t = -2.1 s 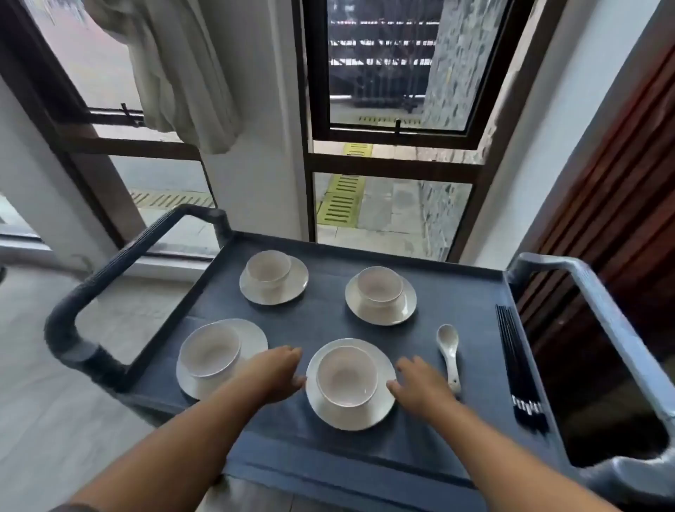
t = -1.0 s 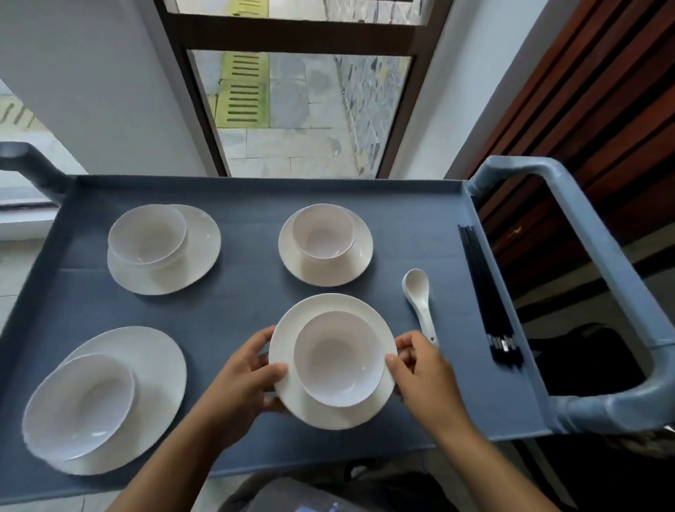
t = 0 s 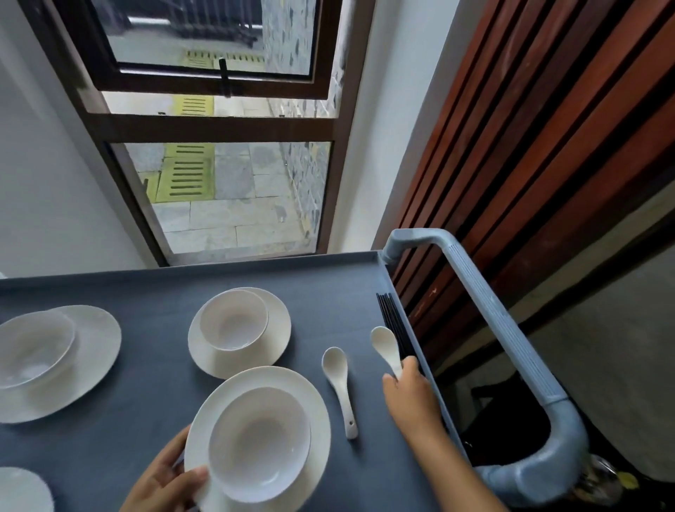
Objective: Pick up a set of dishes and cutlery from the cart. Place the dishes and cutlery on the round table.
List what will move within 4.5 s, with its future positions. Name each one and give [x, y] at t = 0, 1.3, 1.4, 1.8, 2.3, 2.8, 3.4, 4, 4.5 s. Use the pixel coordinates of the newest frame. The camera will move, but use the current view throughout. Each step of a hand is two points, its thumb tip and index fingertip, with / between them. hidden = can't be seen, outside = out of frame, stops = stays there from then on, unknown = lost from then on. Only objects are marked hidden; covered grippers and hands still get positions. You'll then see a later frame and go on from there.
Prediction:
white plate: [258, 443] [275, 392] [277, 380] [288, 345] [241, 328] [34, 451] hidden hidden hidden
white bowl: [259, 444] [281, 383] [281, 370] [293, 328] [249, 311] [40, 413] hidden hidden hidden
white soup spoon: [389, 352] [390, 369] [392, 367] [385, 368] [360, 295] [155, 304] hidden hidden hidden
pair of black chopsticks: hidden [387, 338] [386, 338] [393, 369] [359, 312] [156, 333] hidden hidden hidden
left hand: [208, 482]/[221, 424] [229, 419]/[236, 373] [230, 407]/[237, 362] [241, 365]/[248, 328] [188, 353]/[197, 314] outside unknown
right hand: [389, 374]/[401, 379] [400, 383]/[408, 382] [397, 383]/[407, 385] [400, 386]/[405, 387] [364, 325]/[367, 331] [136, 348]/[175, 359] unknown

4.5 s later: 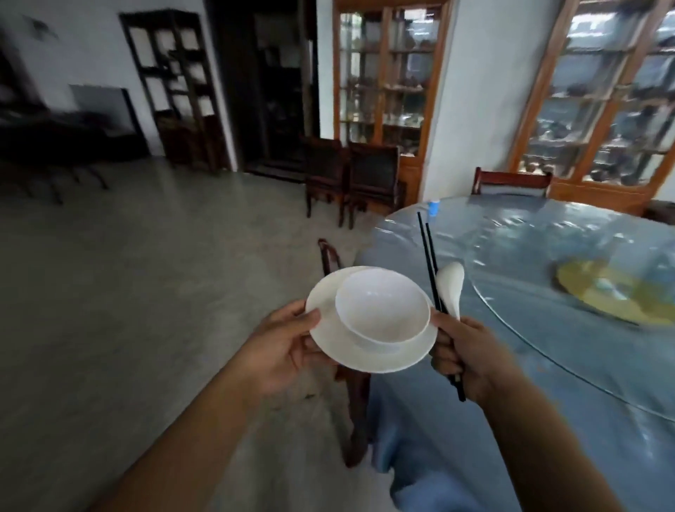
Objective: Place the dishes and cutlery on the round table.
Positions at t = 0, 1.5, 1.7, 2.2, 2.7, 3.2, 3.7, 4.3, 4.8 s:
white plate: [371, 321] [403, 247] [405, 271] [405, 298] [403, 293] stops
white bowl: [383, 307] [404, 250] [403, 275] [400, 302] [400, 299] [404, 290] [404, 281] stops
white soup spoon: [451, 290] [433, 247] [431, 275] [426, 308] [429, 306] [425, 295] [440, 283] [474, 286] [455, 294]
pair of black chopsticks: [441, 307] [433, 267] [428, 291] [425, 317] [426, 319] [421, 307] [437, 298] [423, 301] [407, 309]
left hand: [323, 317]/[337, 304] [388, 239]/[401, 236] [393, 260]/[405, 260] [396, 284]/[414, 282] [396, 275]/[402, 276] [398, 278]/[407, 278] [399, 288]/[396, 294] [388, 301]/[384, 306] [379, 311]/[371, 311]
right hand: [427, 315]/[443, 329] [422, 264]/[418, 265] [416, 290]/[413, 289] [410, 319]/[405, 320] [416, 313]/[408, 317] [411, 302]/[406, 303] [430, 292]/[422, 287] [463, 298]/[456, 293] [448, 308]/[443, 308]

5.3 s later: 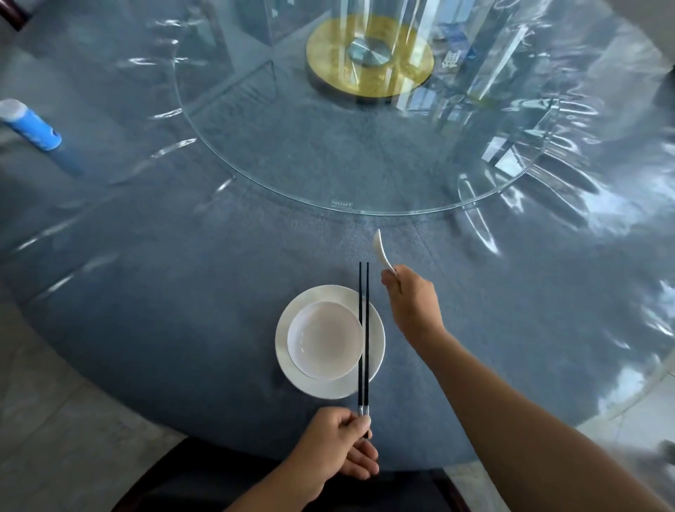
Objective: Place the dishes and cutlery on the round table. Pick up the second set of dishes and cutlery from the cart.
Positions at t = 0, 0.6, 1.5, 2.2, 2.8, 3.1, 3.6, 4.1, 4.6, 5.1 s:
white soup spoon: [382, 252] [349, 318] [336, 339] [345, 337] [342, 346] [342, 346] hidden hidden hidden hidden
left hand: [369, 417]/[370, 440] [278, 344]/[272, 328] [306, 332]/[311, 312] [277, 345]/[283, 327] [280, 312]/[274, 322] [510, 371]/[499, 367] outside outside outside outside
right hand: [387, 274]/[398, 295] [376, 326]/[353, 319] [356, 335]/[356, 323] [381, 345]/[388, 359] [420, 357]/[421, 375] [607, 435]/[601, 441] outside outside outside outside

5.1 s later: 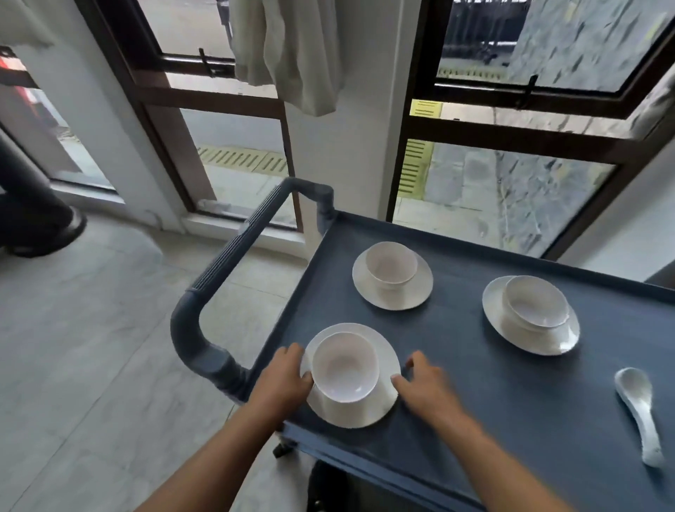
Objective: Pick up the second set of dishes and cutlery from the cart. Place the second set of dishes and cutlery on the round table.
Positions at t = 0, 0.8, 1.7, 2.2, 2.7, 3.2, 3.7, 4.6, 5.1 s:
white plate: [350, 377] [397, 358] [566, 387] [595, 400] [617, 411] [614, 411] [586, 393] [250, 483] outside
white bowl: [345, 367] [402, 350] [577, 376] [609, 389] [631, 399] [627, 397] [595, 377] [234, 472] outside
white soup spoon: [640, 412] [640, 412] [637, 409] outside outside outside outside [279, 363] outside
pair of black chopsticks: hidden hidden hidden hidden hidden outside outside [304, 367] outside
left hand: [314, 369]/[308, 354] [359, 341]/[366, 321] [532, 388]/[526, 354] [554, 392]/[555, 361] [575, 402]/[576, 370] [573, 404]/[569, 372] [547, 396]/[542, 362] outside/[174, 511] outside
right hand: [393, 375]/[408, 374] [444, 365]/[455, 369] [633, 412]/[658, 434] outside outside outside outside [288, 395]/[307, 408] outside

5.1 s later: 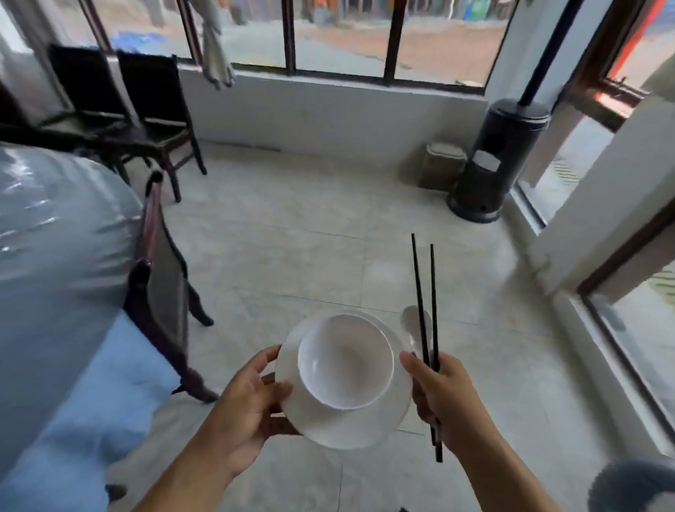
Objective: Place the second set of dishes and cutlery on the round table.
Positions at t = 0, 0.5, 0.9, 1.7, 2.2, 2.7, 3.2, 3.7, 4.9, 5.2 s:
white plate: [344, 379] [236, 264] [161, 192] [50, 247] [51, 264] [42, 253] stops
white bowl: [346, 361] [233, 252] [153, 186] [43, 245] [46, 264] [35, 251] stops
white soup spoon: [418, 328] [275, 223] [177, 157] [40, 221] [43, 241] [26, 229] [8, 204] outside outside outside
pair of black chopsticks: [430, 348] [287, 230] [189, 159] [54, 218] [54, 238] [37, 224] [23, 201] [39, 200] [61, 247] [59, 246]
left hand: [298, 392]/[298, 355] [201, 277]/[198, 262] [143, 206]/[132, 204] [38, 265]/[13, 267] [38, 280]/[9, 287] [32, 261]/[16, 268] [46, 213]/[54, 215] [82, 212]/[87, 208] [92, 240]/[105, 243] [91, 239]/[104, 239]
right hand: [402, 358]/[416, 376] [275, 246]/[285, 246] [183, 173]/[191, 174] [60, 230]/[68, 222] [63, 247]/[70, 241] [41, 235]/[52, 231] [25, 213]/[34, 211] [1, 198]/[10, 202] [7, 256]/[16, 250] [6, 254]/[20, 250]

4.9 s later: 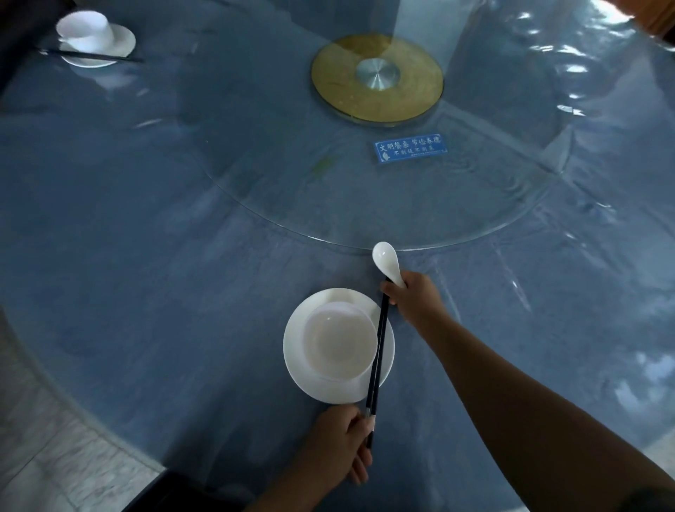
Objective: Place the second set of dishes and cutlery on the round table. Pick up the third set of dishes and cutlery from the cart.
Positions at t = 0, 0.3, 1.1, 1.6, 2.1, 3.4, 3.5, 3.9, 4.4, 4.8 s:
white soup spoon: [388, 264] [393, 266] [378, 300] [349, 341] [342, 341] hidden hidden hidden hidden hidden
left hand: [370, 417]/[362, 436] [372, 415]/[368, 438] [299, 375]/[296, 396] [303, 339]/[307, 320] [295, 336]/[303, 328] outside outside outside unknown
right hand: [385, 286]/[391, 297] [387, 285]/[390, 302] [402, 315]/[387, 322] [372, 340]/[371, 322] [367, 332]/[377, 315] outside outside outside outside unknown

